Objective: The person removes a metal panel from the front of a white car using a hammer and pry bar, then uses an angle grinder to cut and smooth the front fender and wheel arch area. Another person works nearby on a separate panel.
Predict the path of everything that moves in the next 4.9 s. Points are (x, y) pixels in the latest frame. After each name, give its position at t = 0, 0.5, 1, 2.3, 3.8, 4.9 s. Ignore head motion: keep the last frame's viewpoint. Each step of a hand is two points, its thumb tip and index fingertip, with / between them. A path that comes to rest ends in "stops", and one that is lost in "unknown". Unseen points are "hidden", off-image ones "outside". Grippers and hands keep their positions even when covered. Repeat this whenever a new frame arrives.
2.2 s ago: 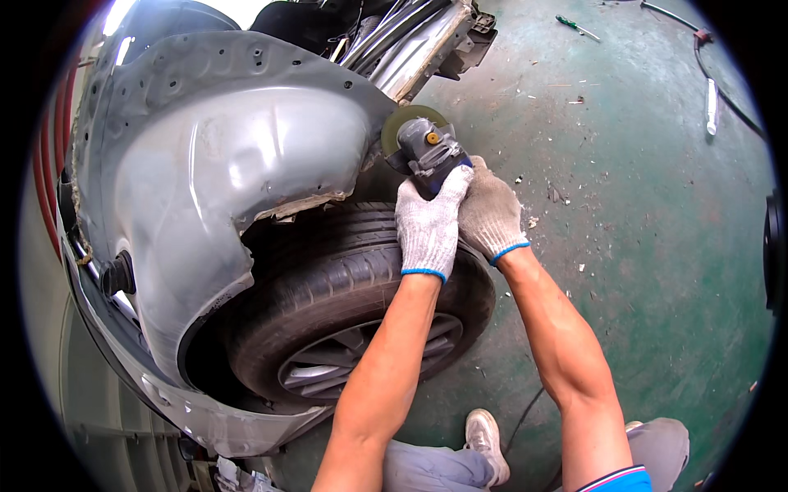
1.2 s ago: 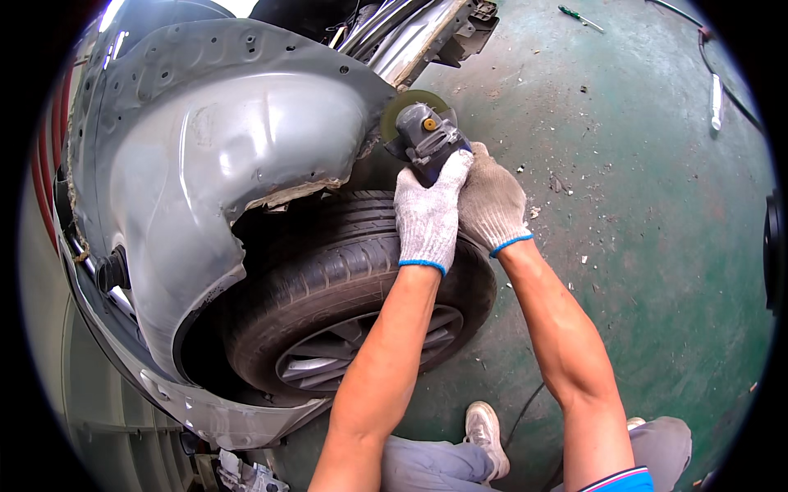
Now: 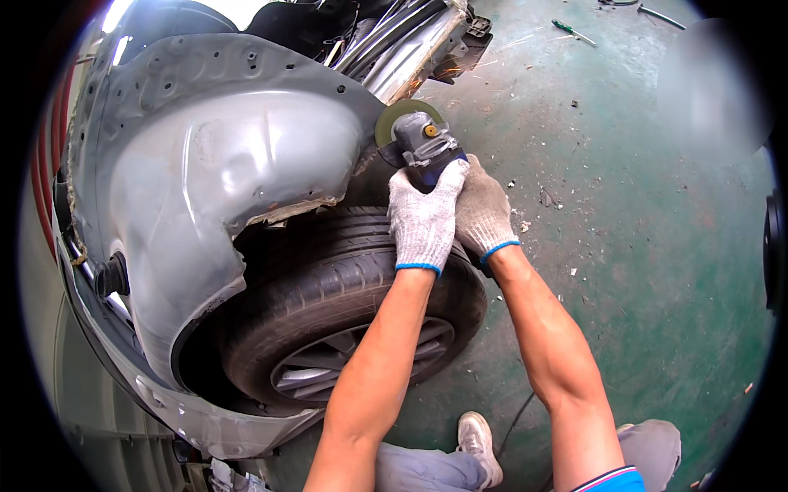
blue and gray angle grinder: (433, 160) (432, 172) (437, 162) (436, 163) (446, 180) (430, 182)
left hand: (453, 169)/(433, 172) (451, 176)/(430, 181) (463, 169)/(424, 170) (456, 172)/(425, 173) (467, 189)/(432, 187) (452, 185)/(426, 192)
right hand: (443, 183)/(459, 171) (440, 192)/(457, 180) (440, 185)/(457, 170) (436, 189)/(456, 173) (449, 204)/(466, 189) (444, 199)/(457, 191)

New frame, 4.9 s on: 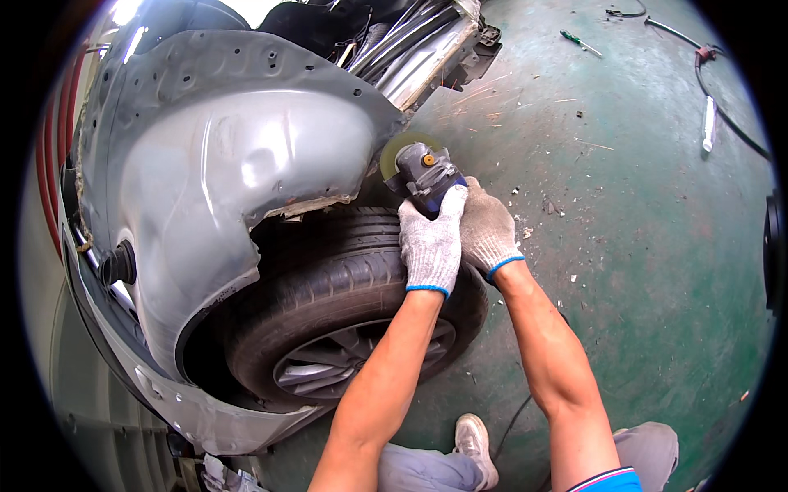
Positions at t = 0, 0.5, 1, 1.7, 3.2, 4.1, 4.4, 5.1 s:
blue and gray angle grinder: (437, 187) (454, 194) (428, 199) (454, 187) (455, 145) (458, 128) (467, 161) (538, 244)
left hand: (458, 190)/(433, 197) (472, 198)/(454, 204) (449, 192)/(437, 203) (479, 195)/(437, 194) (481, 154)/(429, 149) (483, 138)/(431, 130) (489, 171)/(440, 159) (528, 296)/(503, 265)
right hand: (450, 204)/(462, 196) (467, 215)/(483, 206) (444, 213)/(459, 204) (457, 213)/(476, 202) (451, 170)/(469, 160) (456, 149)/(472, 144) (460, 184)/(479, 172) (508, 263)/(534, 253)

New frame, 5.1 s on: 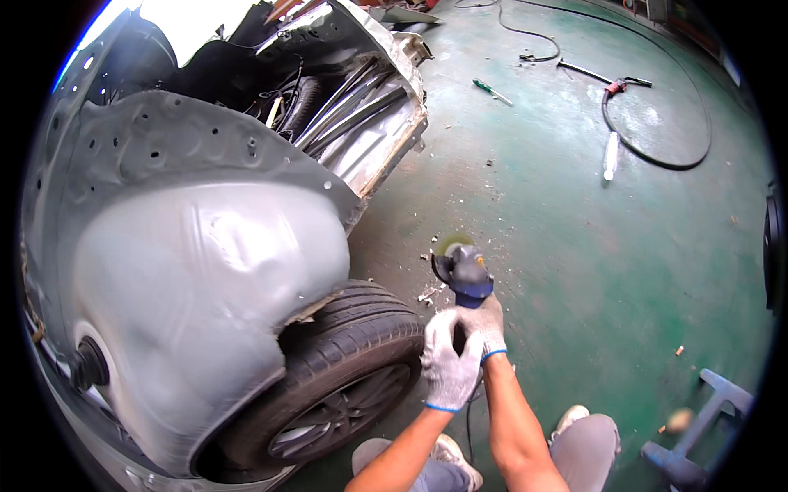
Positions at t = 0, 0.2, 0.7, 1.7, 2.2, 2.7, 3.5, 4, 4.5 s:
blue and gray angle grinder: (472, 288) (492, 327) (523, 417) (581, 359) (494, 230) (399, 245) hidden hidden hidden
left hand: (479, 333)/(454, 313) (492, 412)/(474, 387) outside outside outside outside (43, 288)/(96, 282) unknown
right hand: (450, 307)/(468, 294) (467, 345)/(489, 332) (492, 433)/(516, 422) (542, 401)/(558, 366) (414, 318)/(443, 250) (344, 315)/(370, 261) unknown

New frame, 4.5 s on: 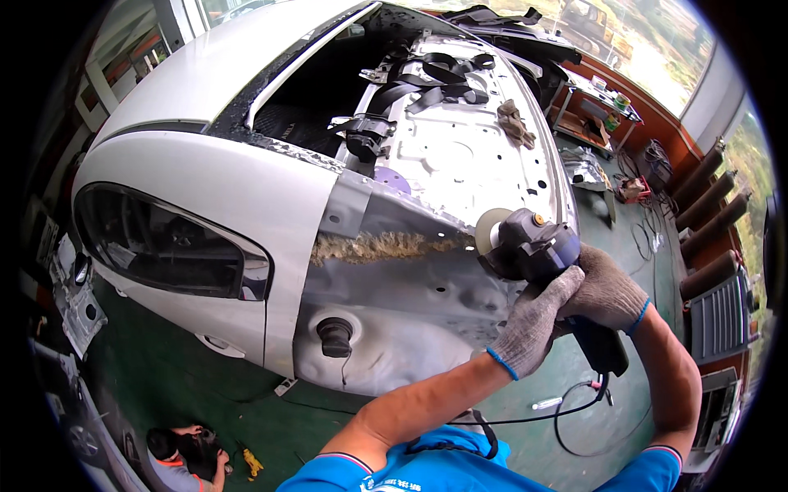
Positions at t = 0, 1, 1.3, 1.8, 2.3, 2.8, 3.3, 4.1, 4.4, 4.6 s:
blue and gray angle grinder: (548, 258) (512, 241) (510, 242) (502, 232) (476, 216) (459, 206) (469, 210) (475, 211) (474, 212) (469, 208)
left hand: (573, 273)/(576, 265) (532, 257)/(541, 249) (533, 260)/(541, 249) (526, 252)/(532, 241) (501, 231)/(508, 223) (487, 220)/(498, 210) (498, 227)/(507, 217) (506, 229)/(513, 217) (503, 229)/(512, 216) (498, 226)/(506, 213)
right hand: (547, 310)/(544, 263) (514, 293)/(514, 246) (516, 295)/(514, 247) (509, 289)/(508, 241) (485, 274)/(481, 227) (477, 269)/(472, 221) (487, 275)/(480, 223) (491, 277)/(479, 223) (490, 276)/(484, 223) (489, 276)/(485, 224)

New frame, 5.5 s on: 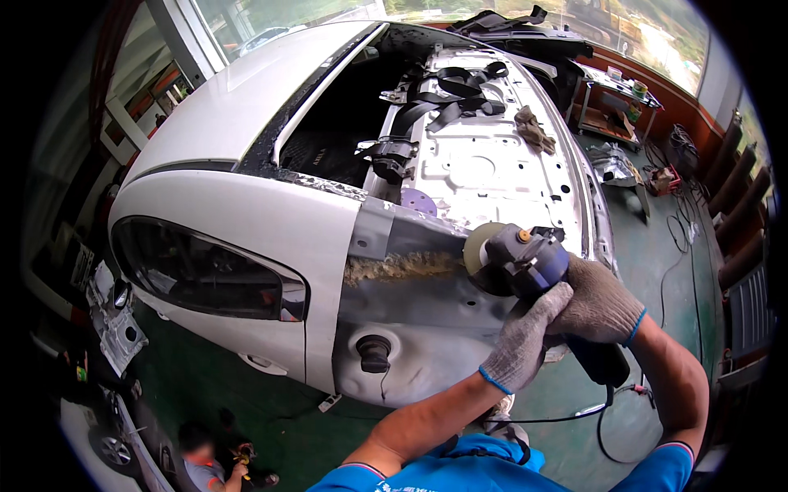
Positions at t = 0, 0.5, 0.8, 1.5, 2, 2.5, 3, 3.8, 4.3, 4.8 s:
blue and gray angle grinder: (539, 269) (528, 260) (522, 258) (566, 342) (585, 361) (583, 346) (589, 317) (610, 358) (617, 348) (617, 332)
left hand: (563, 290)/(567, 280) (546, 272)/(555, 265) (545, 272)/(556, 265) (582, 371)/(583, 353) (596, 385)/(591, 375) (596, 368)/(588, 356) (608, 334)/(603, 333) (620, 376)/(610, 376) (630, 362)/(622, 363) (635, 342)/(632, 344)
right hand: (540, 326)/(541, 276) (531, 316)/(529, 264) (528, 311)/(528, 264) (548, 382)/(568, 337) (568, 389)/(590, 358) (577, 373)/(592, 345) (587, 356)/(596, 320) (606, 379)/(611, 361) (612, 371)/(621, 350) (618, 359)/(630, 338)

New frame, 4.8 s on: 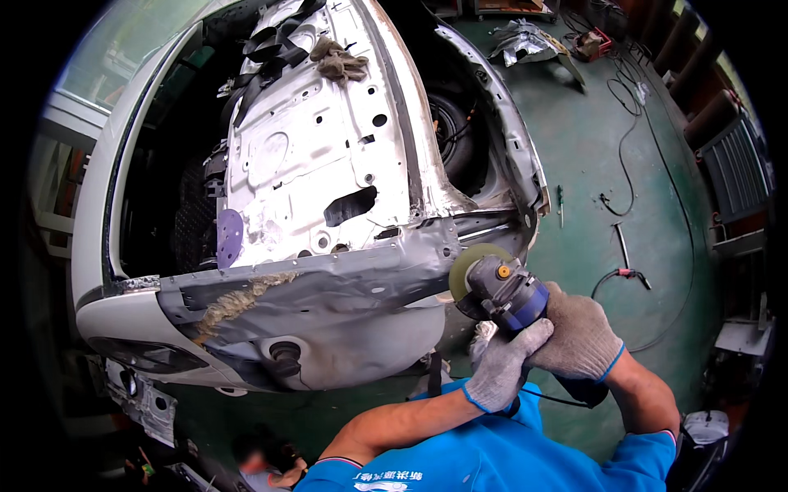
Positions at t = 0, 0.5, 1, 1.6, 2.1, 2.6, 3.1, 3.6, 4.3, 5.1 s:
blue and gray angle grinder: (517, 303) (511, 274) (508, 275) (508, 276) (548, 323) (594, 344) (578, 364) (577, 342) (571, 328) (529, 308)
left hand: (544, 321)/(549, 311) (536, 290)/(548, 283) (535, 290)/(546, 282) (535, 294)/(544, 281) (566, 347)/(568, 342) (519, 404)/(517, 385) (519, 418)/(520, 396) (520, 354)/(514, 343) (552, 367)/(540, 356) (539, 314)/(531, 315)
right hand: (520, 346)/(545, 304) (512, 323)/(536, 278) (513, 323)/(539, 276) (514, 326)/(539, 277) (535, 370)/(564, 326) (582, 353)/(581, 349) (566, 372)/(565, 366) (570, 348)/(568, 345) (566, 339)/(563, 336) (533, 329)/(522, 319)

